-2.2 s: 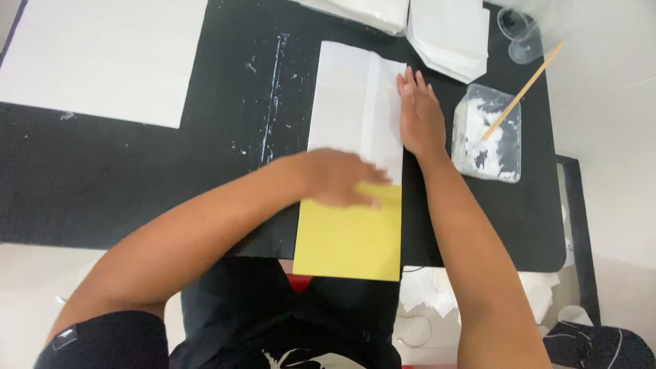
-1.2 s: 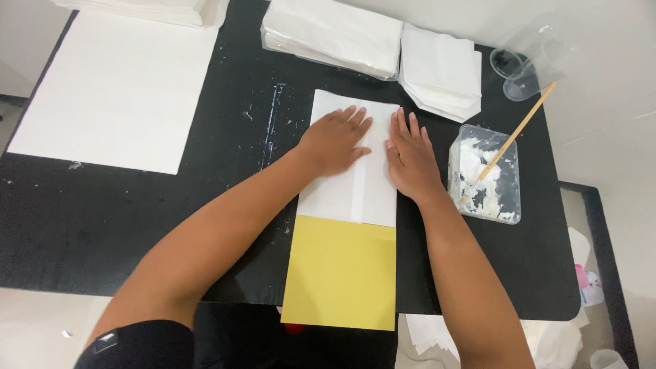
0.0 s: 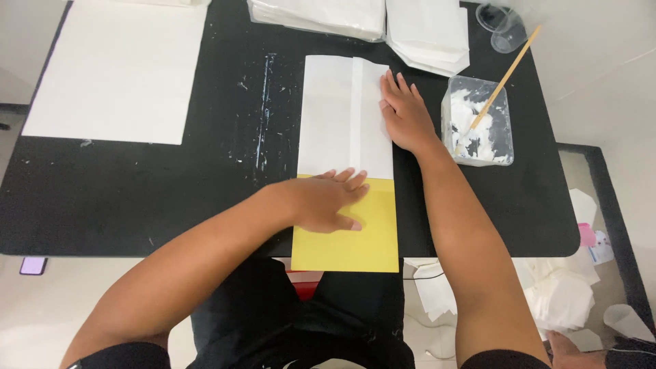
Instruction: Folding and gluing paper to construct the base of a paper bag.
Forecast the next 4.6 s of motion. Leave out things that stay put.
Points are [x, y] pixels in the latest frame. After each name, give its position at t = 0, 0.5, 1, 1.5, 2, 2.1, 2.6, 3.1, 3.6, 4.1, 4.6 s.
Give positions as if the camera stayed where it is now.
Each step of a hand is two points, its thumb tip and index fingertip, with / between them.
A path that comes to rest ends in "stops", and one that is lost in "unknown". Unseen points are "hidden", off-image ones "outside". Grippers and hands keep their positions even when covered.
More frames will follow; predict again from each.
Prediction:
left hand: [361, 227]/[366, 190] [358, 150]/[356, 114] [336, 112]/[335, 98] [316, 99]/[294, 74] [304, 80]/[306, 85] [302, 82]/[304, 84] [305, 84]/[303, 84] [312, 95]/[311, 75] [314, 89]/[305, 76] [314, 90]/[309, 77] [326, 96]/[331, 83]
right hand: [385, 102]/[381, 77] [389, 98]/[386, 75] [386, 95]/[388, 80] [374, 100]/[395, 88] [385, 89]/[385, 90] [386, 87]/[386, 89] [390, 85]/[397, 77] [377, 96]/[386, 83] [369, 93]/[380, 79] [368, 95]/[380, 83] [360, 98]/[364, 86]

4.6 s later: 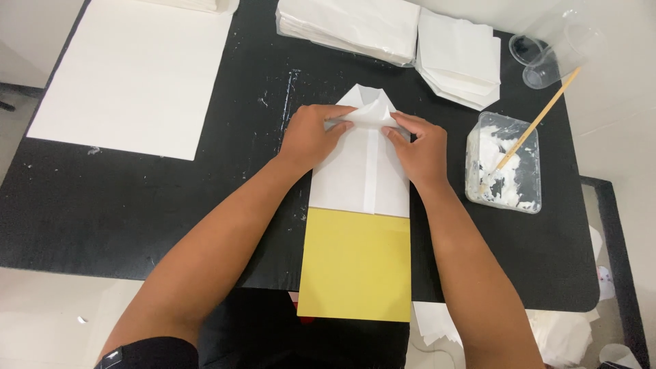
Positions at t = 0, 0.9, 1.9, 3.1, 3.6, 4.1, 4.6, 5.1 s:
left hand: [350, 124]/[356, 110] [367, 160]/[373, 150] [362, 184]/[368, 160] [375, 165]/[386, 113] [372, 172]/[386, 106] stops
right hand: [385, 128]/[390, 116] [389, 150]/[376, 127] [365, 147]/[380, 122] [356, 167]/[386, 117] [381, 140]/[417, 101] [365, 153]/[407, 111] [391, 134]/[431, 100] [362, 154]/[390, 107]

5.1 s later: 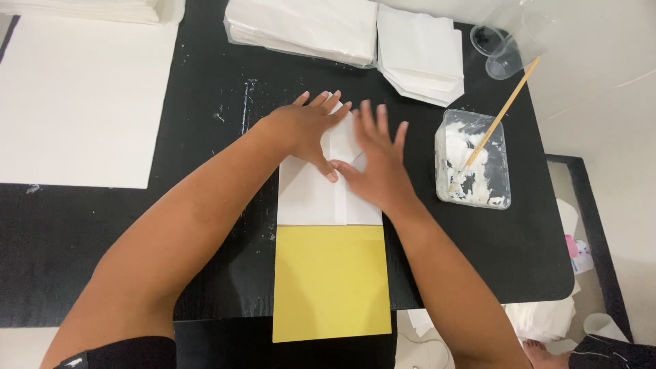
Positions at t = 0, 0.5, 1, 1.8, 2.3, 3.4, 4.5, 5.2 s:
white paper bag with yellow card insert: [330, 209] [330, 209] [330, 208] [331, 211] [329, 212] [333, 232] [335, 239] [334, 240]
left hand: [340, 183]/[349, 110] [342, 182]/[344, 101] [340, 183]/[343, 100] [338, 202]/[342, 153] [304, 175]/[318, 138] [325, 185]/[329, 175] [323, 177]/[326, 168] [319, 172]/[308, 140]
right hand: [330, 164]/[355, 113] [330, 160]/[325, 137] [330, 154]/[332, 133] [357, 163]/[344, 153] [342, 177]/[331, 157] [337, 175]/[333, 177] [336, 163]/[331, 158] [349, 171]/[375, 150]

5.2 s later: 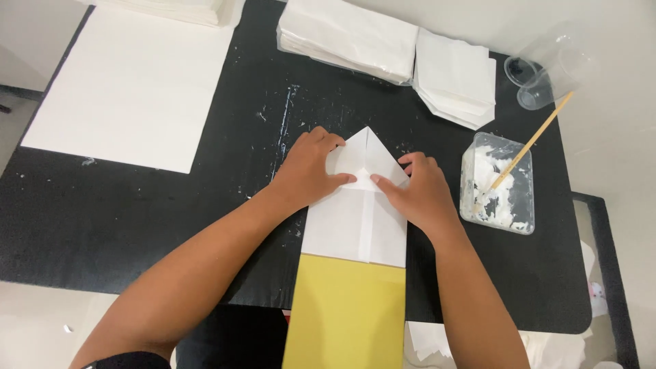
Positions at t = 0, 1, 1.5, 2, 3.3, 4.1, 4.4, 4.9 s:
white paper bag with yellow card insert: [355, 245] [363, 254] [375, 254] [367, 277] [377, 267] [366, 277] [369, 274] [375, 266]
left hand: [349, 178]/[341, 146] [361, 180]/[352, 148] [365, 186]/[351, 147] [365, 176]/[359, 168] [344, 164]/[352, 159] [354, 170]/[361, 162] [369, 189]/[368, 165] [341, 158]/[349, 157]
right hand: [377, 180]/[403, 164] [371, 173]/[397, 148] [375, 174]/[396, 141] [347, 205]/[364, 150] [366, 190]/[390, 139] [345, 205]/[361, 148] [357, 196]/[375, 148] [367, 186]/[392, 137]

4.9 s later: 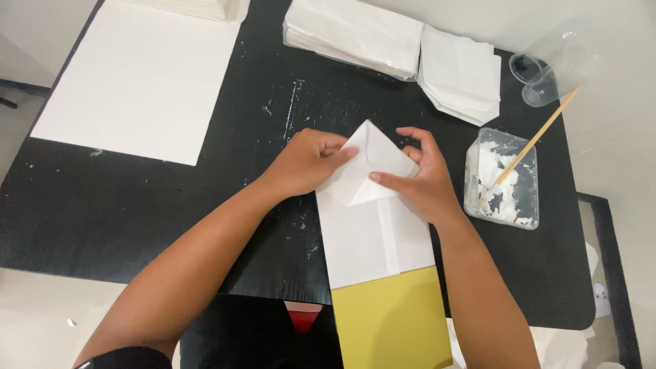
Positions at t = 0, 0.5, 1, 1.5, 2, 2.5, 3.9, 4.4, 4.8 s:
white paper bag with yellow card insert: [379, 258] [383, 256] [375, 258] [360, 251] [358, 250] [359, 252] [358, 255] [357, 243] [358, 240]
left hand: [346, 151]/[354, 150] [360, 160]/[374, 150] [363, 169]/[359, 151] [357, 165]/[352, 132] [361, 154]/[361, 138] [360, 173]/[361, 135] [363, 171]/[356, 161] [367, 163]/[357, 142] [349, 181]/[350, 151]
right hand: [371, 179]/[397, 131] [375, 178]/[401, 130] [372, 180]/[396, 132] [371, 165]/[388, 135] [366, 175]/[390, 134] [371, 167]/[391, 138] [395, 152]/[393, 135] [377, 158]/[396, 128] [404, 147]/[416, 121]

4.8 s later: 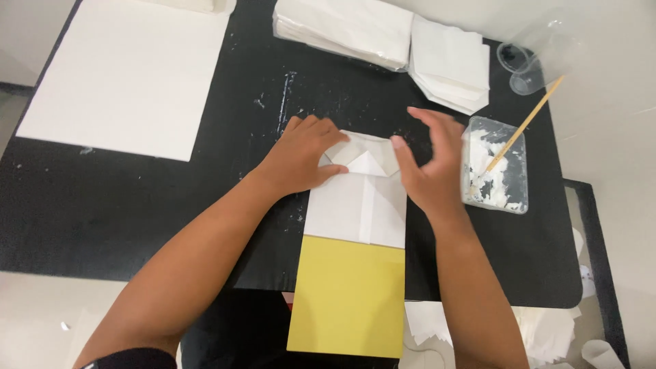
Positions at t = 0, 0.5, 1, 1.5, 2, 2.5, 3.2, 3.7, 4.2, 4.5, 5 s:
wooden glue brush: [522, 128] [520, 128] [625, 120] [617, 114] [617, 112] [617, 142] [521, 127] [475, 147] [466, 146] [471, 147] [474, 150]
left hand: [344, 172]/[344, 142] [344, 171]/[344, 145] [345, 171]/[347, 146] [344, 170]/[347, 146] [344, 168]/[347, 145] [352, 174]/[350, 140] [352, 194]/[376, 183] [363, 205]/[387, 184] [380, 224]/[386, 187] [381, 226]/[386, 188] [379, 229]/[383, 190]
right hand: [398, 135]/[409, 110] [527, 113]/[529, 129] [619, 121]/[613, 125] [595, 121]/[585, 119] [590, 119]/[578, 119] outside/[642, 129] [503, 120]/[518, 116] [429, 144]/[441, 139] [420, 146]/[433, 138] [425, 145]/[437, 138] [426, 150]/[436, 144]

